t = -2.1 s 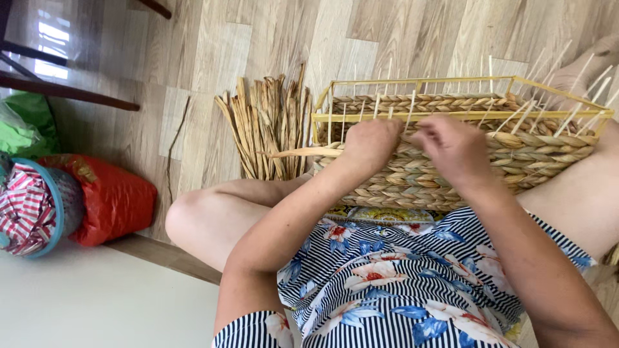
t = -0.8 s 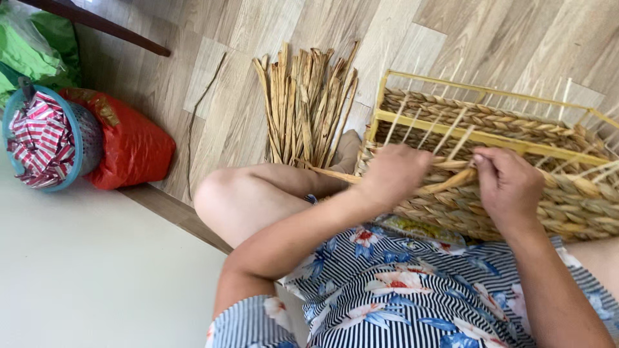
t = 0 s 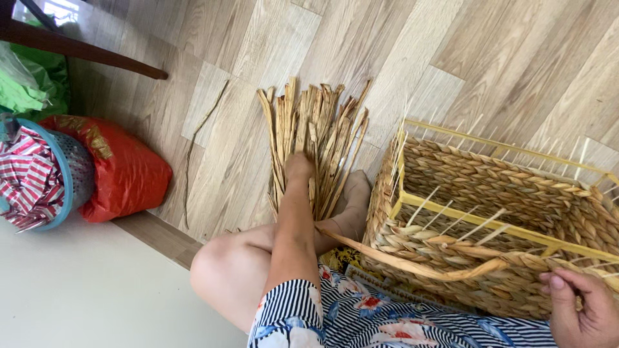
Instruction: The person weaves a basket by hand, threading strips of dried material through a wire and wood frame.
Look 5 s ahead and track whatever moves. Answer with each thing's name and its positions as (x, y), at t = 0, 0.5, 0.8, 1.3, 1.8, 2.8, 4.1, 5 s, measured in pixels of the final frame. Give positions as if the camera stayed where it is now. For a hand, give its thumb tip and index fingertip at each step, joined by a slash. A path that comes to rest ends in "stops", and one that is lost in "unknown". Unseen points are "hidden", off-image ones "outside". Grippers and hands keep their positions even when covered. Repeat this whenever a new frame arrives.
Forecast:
woven basket with yellow wire frame: (493, 227) (493, 231) (496, 232) (521, 296) (551, 342) (549, 313) (548, 310) (540, 304)
thin orange-tan dried strip: (411, 268) (411, 275) (412, 270) (429, 302) (429, 302) (375, 292) (389, 233) (358, 245)
wide pale dried strip: (311, 130) (314, 130) (320, 124) (505, 184) (393, 261) (376, 252) (348, 287) (350, 217)
left hand: (310, 167)/(302, 159) (308, 158)/(299, 141) (315, 143)/(319, 147) (413, 204)/(422, 195) (489, 319)/(496, 304) (461, 312)/(456, 299) (476, 306)/(468, 298) (438, 261)/(441, 251)
right hand: (559, 282)/(559, 281) (565, 293)/(562, 292) (554, 285)/(553, 282) (606, 327)/outside (537, 326)/(550, 306) (499, 266)/(498, 264) (469, 265)/(472, 260) (476, 254)/(473, 246)

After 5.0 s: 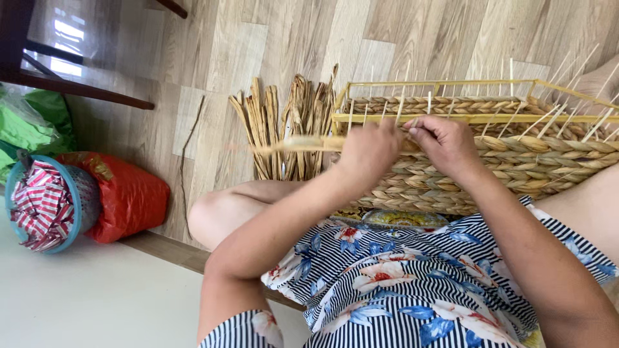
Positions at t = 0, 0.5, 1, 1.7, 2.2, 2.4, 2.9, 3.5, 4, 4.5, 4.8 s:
thin orange-tan dried strip: (314, 148) (313, 143) (307, 181) (306, 183) (289, 151) (303, 104) (319, 117) (296, 139) (294, 144) (355, 175) (361, 167)
wide pale dried strip: (311, 141) (327, 122) (341, 96) (329, 137) (323, 141) (320, 142) (319, 183) (293, 138) (317, 117) (310, 132) (322, 137)
left hand: (385, 147)/(385, 138) (385, 153)/(387, 143) (386, 151)/(392, 151) (381, 175)/(369, 148) (359, 137)/(367, 126) (372, 159)/(376, 148) (384, 159)/(379, 156) (348, 133)/(337, 126) (367, 142)/(370, 132) (362, 148)/(356, 143) (366, 172)/(349, 148)
right hand: (412, 130)/(408, 126) (393, 145)/(398, 140) (402, 142)/(408, 135) (399, 133)/(397, 126) (386, 137)/(389, 137) (377, 135)/(385, 136) (375, 137)/(383, 137) (383, 131)/(385, 123) (372, 137)/(378, 139) (367, 142)/(363, 140) (370, 132)/(369, 131)

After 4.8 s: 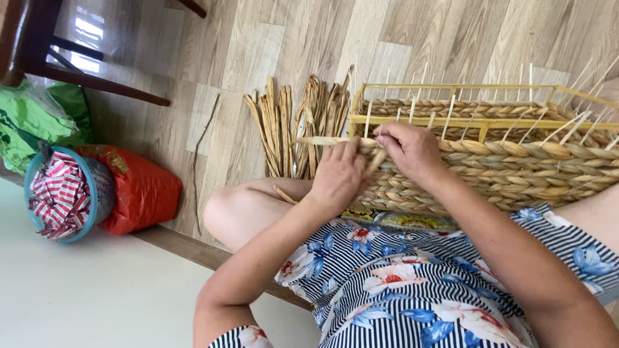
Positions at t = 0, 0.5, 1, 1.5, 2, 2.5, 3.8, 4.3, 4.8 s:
woven basket with yellow wire frame: (482, 155) (481, 156) (478, 154) (477, 153) (478, 154) (478, 153) (468, 154) (468, 153) (472, 151)
thin orange-tan dried strip: (368, 171) (291, 142) (297, 166) (292, 151) (301, 153) (291, 157) (315, 156) (282, 155) (310, 112)
wide pale dried strip: (331, 141) (317, 143) (304, 145) (292, 147) (284, 125) (326, 84) (298, 120) hidden hidden
left hand: (374, 177)/(357, 152) (346, 141)/(337, 141) (363, 144)/(357, 151) (340, 153)/(336, 142) (333, 139)/(321, 129) (331, 119)/(336, 116) (297, 121)/(309, 138) (334, 139)/(333, 136) (336, 150)/(326, 137)
right hand: (378, 137)/(378, 136) (356, 146)/(367, 145) (371, 143)/(374, 142) (363, 137)/(359, 133) (347, 139)/(354, 139) (354, 144)/(361, 145) (355, 146)/(347, 133) (349, 133)/(348, 133) (347, 125)/(352, 132)

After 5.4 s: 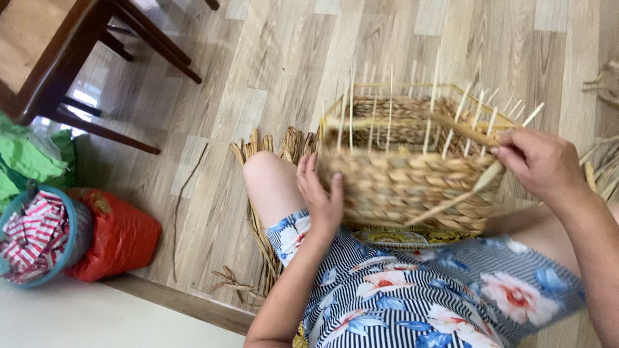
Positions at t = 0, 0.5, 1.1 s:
woven basket with yellow wire frame: (411, 159) (424, 154) (408, 144)
thin orange-tan dried strip: (450, 124) (455, 135) (426, 146)
wide pale dried strip: (462, 197) (473, 204) hidden
left hand: (337, 172)/(310, 154) (384, 168)/(379, 148) (492, 181)/(488, 176)
right hand: (494, 150)/(503, 145) (500, 157)/(508, 148) (486, 157)/(486, 151)

